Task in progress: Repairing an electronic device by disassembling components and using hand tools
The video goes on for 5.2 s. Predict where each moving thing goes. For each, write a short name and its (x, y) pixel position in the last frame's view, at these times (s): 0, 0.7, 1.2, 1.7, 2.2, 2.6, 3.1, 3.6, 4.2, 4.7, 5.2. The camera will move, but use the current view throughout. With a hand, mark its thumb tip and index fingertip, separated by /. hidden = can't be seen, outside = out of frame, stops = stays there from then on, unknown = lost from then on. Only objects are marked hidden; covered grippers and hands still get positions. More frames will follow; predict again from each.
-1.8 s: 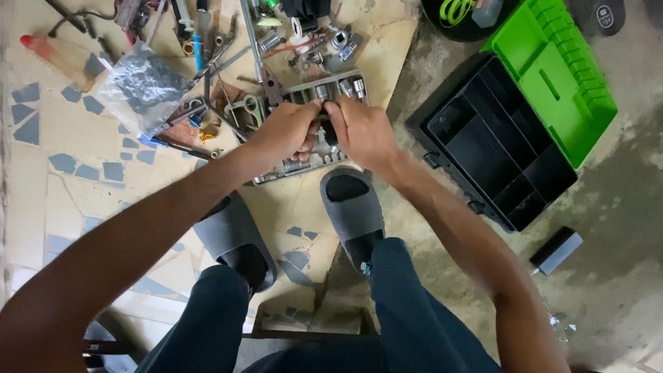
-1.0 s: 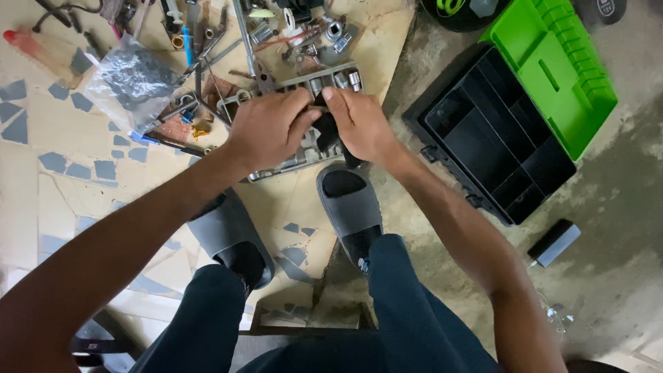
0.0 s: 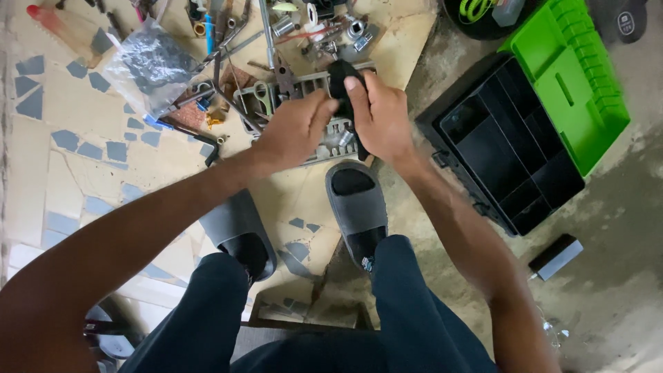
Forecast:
black cloth: (346, 91) (361, 108) (342, 100) (344, 103) (342, 121) (348, 132) (340, 115) (345, 92) stops
small thin metal part: hidden hidden hidden hidden hidden hidden hidden (346, 111) (438, 155) (563, 271) (577, 266)
left hand: (334, 105)/(322, 119) (273, 107)/(278, 104) (286, 108)/(286, 99) (307, 98)/(307, 92) (335, 100)/(336, 102) (349, 103)/(335, 101) (315, 115)/(311, 122) (344, 117)/(342, 115) (433, 174)/(422, 154) (556, 286)/(551, 274) (526, 256)/(527, 246)
right hand: (351, 83)/(363, 98) (356, 96)/(364, 85) (343, 88)/(346, 69) (348, 87)/(345, 82) (345, 91)/(341, 102) (354, 96)/(358, 113) (349, 96)/(354, 85) (356, 108)/(349, 100) (461, 146)/(450, 130) (587, 271)/(600, 248) (558, 271)/(574, 249)

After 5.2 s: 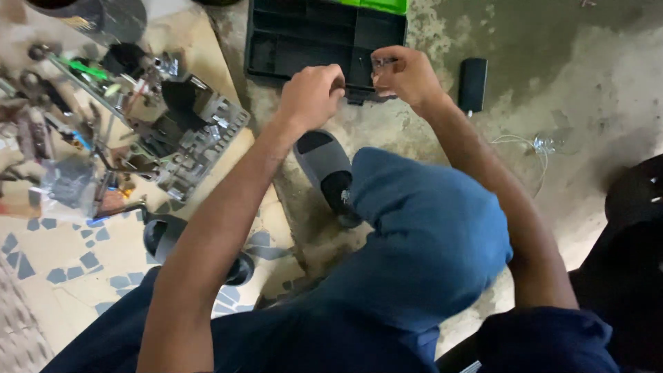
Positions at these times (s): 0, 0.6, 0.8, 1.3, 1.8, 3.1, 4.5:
small thin metal part: (384, 62) (362, 93) hidden hidden hidden hidden hidden
left hand: (344, 89)/(342, 82) (344, 94)/(357, 82) (348, 91)/(357, 81) (351, 96)/(356, 90) (350, 97)/(362, 81) (335, 77)/(330, 67) (54, 177)/(35, 157)
right hand: (374, 78)/(373, 54) (369, 96)/(366, 85) (371, 91)/(371, 84) (374, 91)/(371, 84) (383, 80)/(374, 85) (356, 51)/(352, 47) (117, 76)/(109, 69)

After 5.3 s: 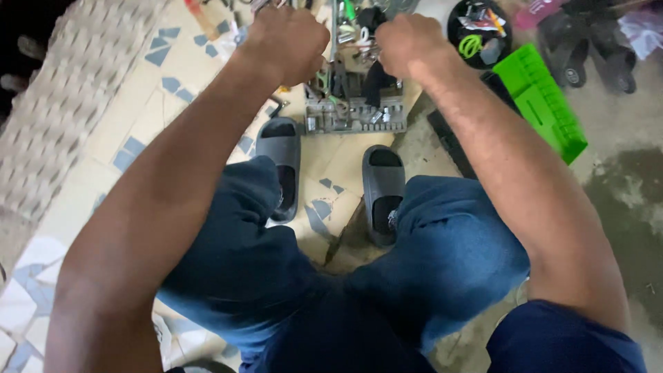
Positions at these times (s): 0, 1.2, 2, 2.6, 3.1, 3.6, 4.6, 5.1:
short metal socket bit: hidden hidden hidden outside outside outside (326, 7) (332, 14)
left hand: (319, 52)/(305, 60) (313, 88)/(311, 88) outside outside outside outside (328, 19)/(325, 21) (334, 23)/(332, 21)
right hand: (386, 55)/(392, 54) (387, 59)/(393, 60) outside outside outside outside (327, 14)/(327, 14) (336, 23)/(335, 22)

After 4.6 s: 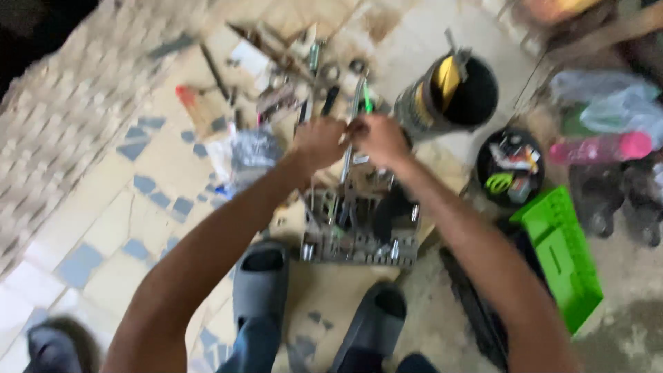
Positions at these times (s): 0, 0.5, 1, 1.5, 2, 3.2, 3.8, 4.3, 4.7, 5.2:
black cloth: (392, 212) (392, 212) (392, 212) (382, 222) (376, 206) (342, 204) (350, 203) stops
short metal socket bit: (348, 132) (357, 174) (340, 191) (343, 201) (351, 197) (326, 193) (327, 198) (328, 202) hidden hidden
left hand: (349, 139)/(344, 134) (357, 173)/(354, 168) (335, 178)/(334, 178) (344, 209)/(347, 196) (354, 202)/(349, 189) (330, 195)/(328, 190) (340, 205)/(339, 192) (334, 202)/(330, 195) (328, 195)/(331, 205) (339, 204)/(333, 197)
right hand: (349, 135)/(348, 131) (360, 173)/(359, 168) (353, 206)/(351, 198) (389, 214)/(384, 210) (391, 199)/(384, 191) (348, 193)/(344, 179) (351, 186)/(349, 175) (338, 204)/(339, 187) (346, 192)/(341, 188) (345, 191)/(339, 186)

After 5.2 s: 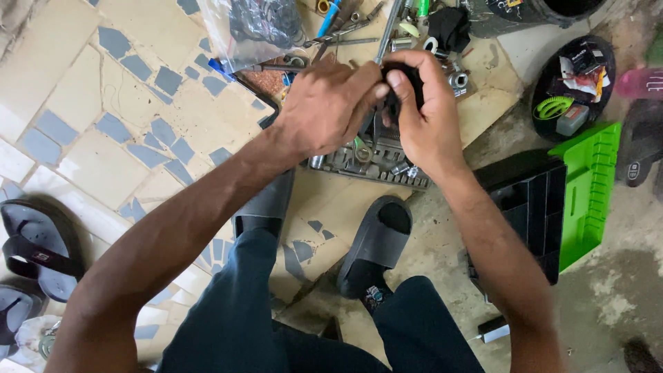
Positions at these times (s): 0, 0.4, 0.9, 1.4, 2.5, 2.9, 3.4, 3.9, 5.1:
black cloth: (399, 87) (391, 81) (397, 53) (401, 52) (415, 44) (397, 46) (409, 57) (427, 76) (497, 130)
short metal socket bit: hidden hidden hidden hidden (386, 43) (392, 49) (400, 58) (409, 67) hidden
left hand: (384, 88)/(374, 80) (367, 57)/(357, 95) (382, 31)/(371, 63) (387, 45)/(376, 42) (377, 30)/(371, 46) (383, 32)/(378, 53) (396, 58)/(393, 47) (413, 73)/(412, 63) (472, 117)/(477, 111)
right hand: (395, 71)/(386, 63) (384, 79)/(382, 48) (395, 37)/(393, 31) (394, 39)/(391, 26) (430, 24)/(416, 10) (392, 46)/(396, 39) (415, 33)/(396, 33) (428, 68)/(410, 53) (492, 132)/(475, 128)

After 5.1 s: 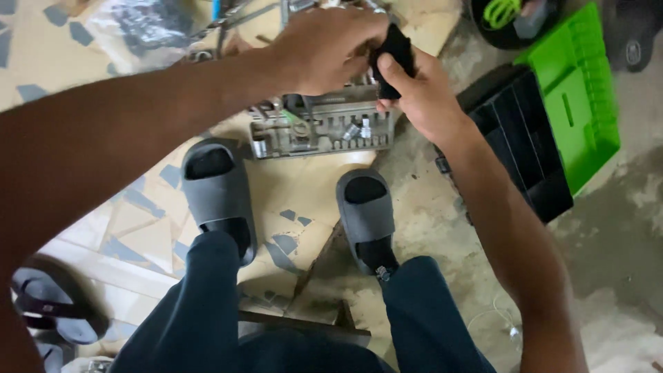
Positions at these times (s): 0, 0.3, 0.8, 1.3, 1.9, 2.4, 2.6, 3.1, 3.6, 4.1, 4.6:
black cloth: (394, 60) (405, 68) (361, 40) (281, 22) (204, 13) outside (218, 23) (247, 30) (274, 23) (264, 48) (277, 60)
short metal socket bit: hidden hidden hidden hidden (190, 42) (190, 33) (189, 27) (231, 33) (220, 26) (238, 39) (248, 51)
left hand: (371, 55)/(371, 48) (401, 72)/(392, 61) (347, 57)/(349, 28) (272, 50)/(266, 47) (201, 45)/(189, 46) (184, 35)/(181, 15) (184, 26)/(181, 4) (233, 37)/(237, 28) (225, 32)/(223, 6) (239, 40)/(235, 27) (249, 55)/(247, 43)
right hand: (384, 64)/(375, 66) (405, 58)/(390, 77) (351, 45)/(339, 45) (269, 31)/(278, 23) (195, 24)/(234, 55) (238, 10)/(236, 11) (212, 32)/(207, 39) (237, 11)/(258, 69) (252, 21)/(260, 3) (231, 29)/(240, 22) (259, 41)/(275, 53)

